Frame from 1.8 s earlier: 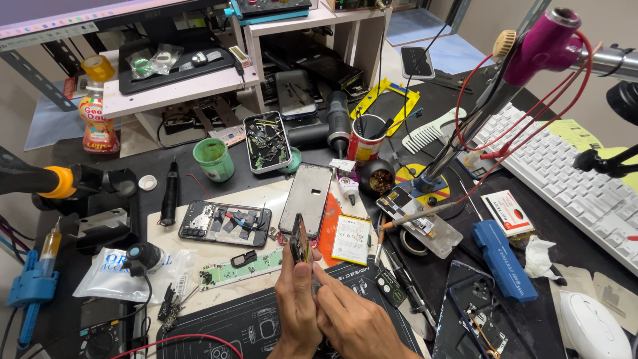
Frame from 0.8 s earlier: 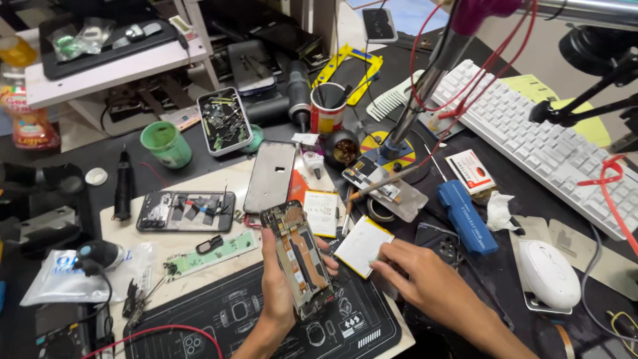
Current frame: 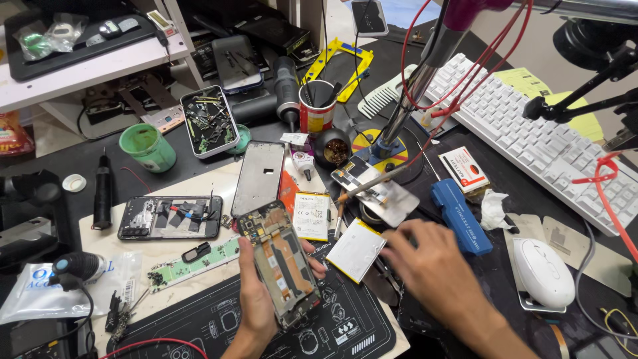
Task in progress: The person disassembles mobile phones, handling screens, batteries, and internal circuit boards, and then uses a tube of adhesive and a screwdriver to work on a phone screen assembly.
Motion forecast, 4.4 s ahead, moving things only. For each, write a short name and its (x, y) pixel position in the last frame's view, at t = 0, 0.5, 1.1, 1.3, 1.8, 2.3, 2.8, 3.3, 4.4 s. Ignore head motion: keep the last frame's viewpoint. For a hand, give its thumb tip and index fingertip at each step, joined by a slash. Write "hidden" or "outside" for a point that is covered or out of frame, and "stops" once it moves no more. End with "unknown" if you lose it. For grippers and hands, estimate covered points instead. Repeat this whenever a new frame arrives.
phone chassis with copper flex cables and white labels: (279, 264) (277, 267) (297, 269) (302, 272) (339, 292) (365, 281) (357, 275) (357, 279) (357, 282)
motherboard with copper shielding: (263, 223) (261, 227) (284, 228) (290, 229) (339, 244) (360, 231) (352, 234) stops
left hand: (242, 241)/(308, 250) (234, 243)/(299, 243) (258, 243)/(319, 250) (261, 244)/(328, 256) (307, 250)/(365, 256) (332, 235)/(392, 271) (322, 241)/(384, 261) (325, 243)/(382, 270) (325, 247)/(383, 273)
right hand: (388, 259)/(387, 238) (347, 321)/(353, 307) (417, 283)/(418, 276) (419, 279)/(413, 274) (411, 259)/(403, 245) (402, 237)/(394, 222) (372, 257)/(370, 245) (370, 259)/(370, 247) (362, 267)/(362, 254)

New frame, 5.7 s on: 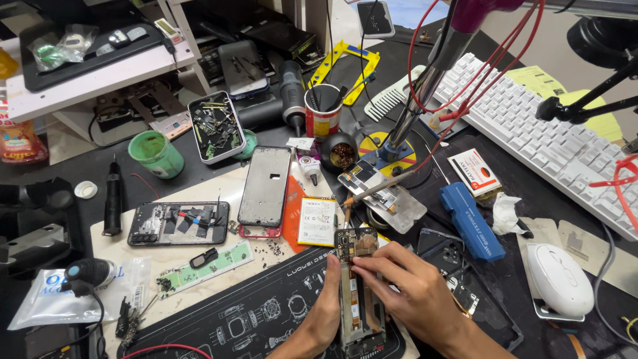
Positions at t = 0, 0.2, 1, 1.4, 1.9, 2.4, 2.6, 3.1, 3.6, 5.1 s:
phone chassis with copper flex cables and white labels: (360, 292) (363, 296) (354, 279) (355, 284) (354, 281) (355, 282) (355, 282) (359, 291) (364, 295) (367, 297)
motherboard with copper shielding: (356, 244) (357, 248) (353, 239) (354, 237) (353, 233) (357, 236) (358, 237) (365, 246) (374, 252) (383, 253)
left hand: (329, 257)/(379, 276) (333, 259)/(387, 296) (317, 248)/(375, 268) (315, 244)/(380, 271) (314, 238)/(381, 274) (318, 241)/(380, 271) (319, 241)/(381, 272) (329, 247)/(387, 270) (337, 254)/(390, 279) (348, 256)/(393, 279)
right hand: (361, 275)/(359, 259) (362, 271)/(367, 261) (352, 349)/(335, 324) outside outside outside outside (401, 238)/(400, 225) (393, 249)/(390, 235) (400, 269)/(402, 253)

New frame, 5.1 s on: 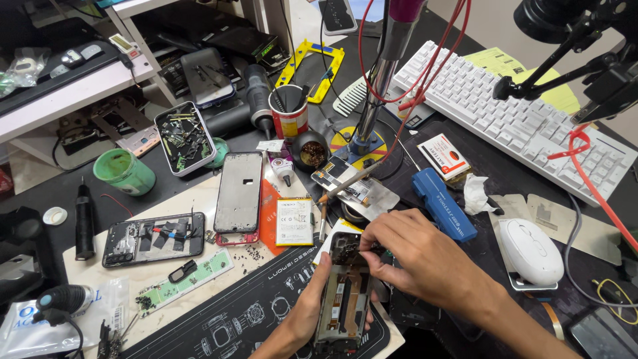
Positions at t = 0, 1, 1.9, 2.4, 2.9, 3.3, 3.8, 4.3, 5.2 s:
phone chassis with copper flex cables and white labels: (345, 293) (339, 287) (327, 288) (321, 274) (445, 276) (453, 273) (474, 269) (496, 301) (524, 287)
motherboard with copper shielding: (350, 249) (418, 225) (407, 245) (401, 257) hidden hidden hidden hidden hidden
dark blue hollow phone frame: (447, 283) (447, 283) (447, 283) (447, 283) (449, 281) (452, 279) (455, 276) (478, 307) (510, 294)
black phone back cover: (411, 278) (411, 278) (411, 278) (411, 278) (411, 278) (411, 278) (437, 285) (440, 277) (440, 277)
left hand: (323, 255)/(370, 273) (309, 248)/(362, 264) (296, 249)/(354, 264) (294, 258)/(341, 252) (350, 264)/(379, 246) (402, 298)/(414, 277) (420, 324)/(397, 264) (408, 305)/(412, 263) (422, 284)/(423, 229)
right hand: (370, 262)/(371, 247) (432, 233)/(420, 213) (387, 256)/(374, 229) (319, 322)/(334, 234) (439, 308)/(460, 239) (444, 307)/(463, 244) (465, 303)/(482, 239) (491, 340)/(505, 276) (489, 319)/(532, 278)

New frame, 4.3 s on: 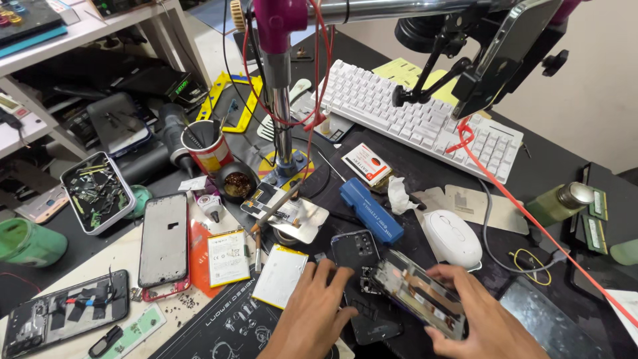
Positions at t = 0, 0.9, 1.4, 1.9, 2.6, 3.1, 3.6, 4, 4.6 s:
phone chassis with copper flex cables and white labels: (421, 295) (438, 278) (432, 286) stops
dark blue hollow phone frame: (416, 302) (436, 285) hidden hidden hidden (442, 301) (442, 301) (442, 301) hidden
black phone back cover: (366, 287) (366, 287) (366, 287) (366, 287) (366, 287) (368, 290) (371, 283) (419, 315) (449, 281)
black motherboard cover with silver patches: (372, 280) (372, 280) (378, 286) (395, 272) (388, 283) (408, 266) (457, 245) (496, 227) (477, 264)
left hand: (349, 318)/(347, 275) (357, 294)/(350, 240) (361, 319)/(347, 240) (358, 316)/(346, 236) (333, 311)/(336, 284) (373, 351)/(377, 320) (365, 324)/(368, 305) outside/(442, 347) (478, 350)/(480, 325)
right hand: (428, 333)/(432, 267) (422, 313)/(450, 265) (377, 310)/(377, 260) (400, 281)/(403, 268) (391, 276)/(386, 261) (417, 259)/(409, 245) (476, 232)/(463, 218) (515, 222)/(502, 204) (482, 248)/(468, 243)

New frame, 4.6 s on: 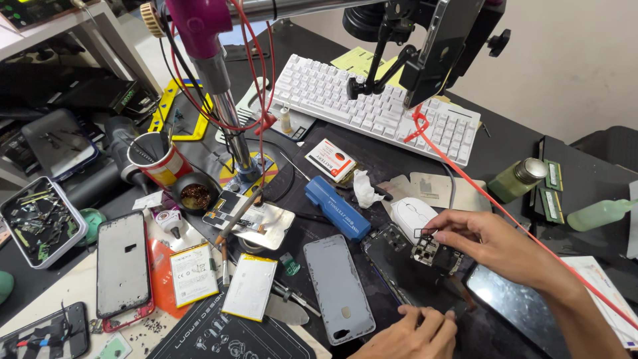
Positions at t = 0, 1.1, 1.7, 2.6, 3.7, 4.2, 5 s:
black phone back cover: (411, 274) (407, 276) (369, 264) stops
black motherboard cover with silver patches: (437, 253) (401, 259) (385, 259) stops
phone screen assembly with gray metal plate: (123, 264) (123, 264) (123, 264) (129, 252) (176, 321) (188, 332) (198, 335)
left hand: (444, 337)/(444, 313) (421, 339)/(417, 310) (241, 340)/(227, 321) (136, 272)/(91, 269) (89, 351)/(160, 312) outside/(175, 332) outside/(185, 329)
right hand: (438, 238)/(426, 234) (407, 245)/(402, 227) (323, 351)/(317, 308) (178, 340)/(182, 301) (192, 314)/(188, 302) outside outside

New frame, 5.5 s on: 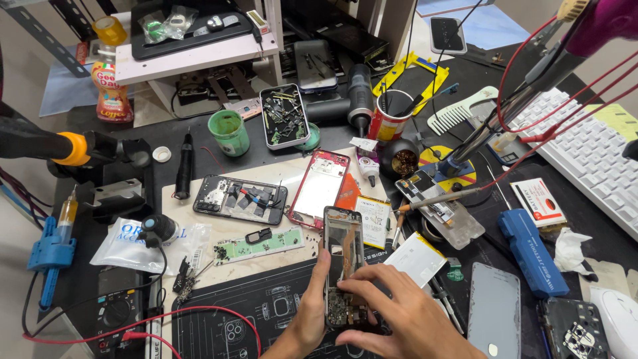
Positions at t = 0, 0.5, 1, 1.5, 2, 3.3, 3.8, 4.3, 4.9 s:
phone screen assembly with gray metal plate: (344, 267) (342, 265) (334, 257) (325, 251) (343, 261) (365, 304) (360, 304) (374, 314) (382, 303)
small dark circuit board with metal shields: (344, 309) (342, 306) (353, 292) (401, 263) (404, 263) stops
purple and white adhesive tube: (367, 163) (367, 163) (367, 163) (367, 163) (367, 163) (367, 163) (359, 161) (404, 192) (443, 224)
red phone housing with silver interior: (319, 188) (319, 188) (319, 188) (319, 188) (319, 188) (319, 188) (319, 188) (329, 206) (343, 207)
left hand: (318, 256)/(365, 268) (316, 254)/(365, 271) (304, 245)/(349, 248) (295, 237)/(351, 250) (334, 262)/(345, 227) (361, 280)/(369, 277) (343, 265)/(339, 254) (357, 275)/(355, 254) (426, 237)/(429, 207)
right hand: (344, 339)/(347, 288) (351, 333)/(349, 289) (369, 317)/(371, 302) (414, 279)/(410, 261) (397, 281)/(403, 276) (389, 252)/(392, 240) (361, 183)/(369, 168) (435, 215)/(434, 205) (452, 242)/(451, 216)

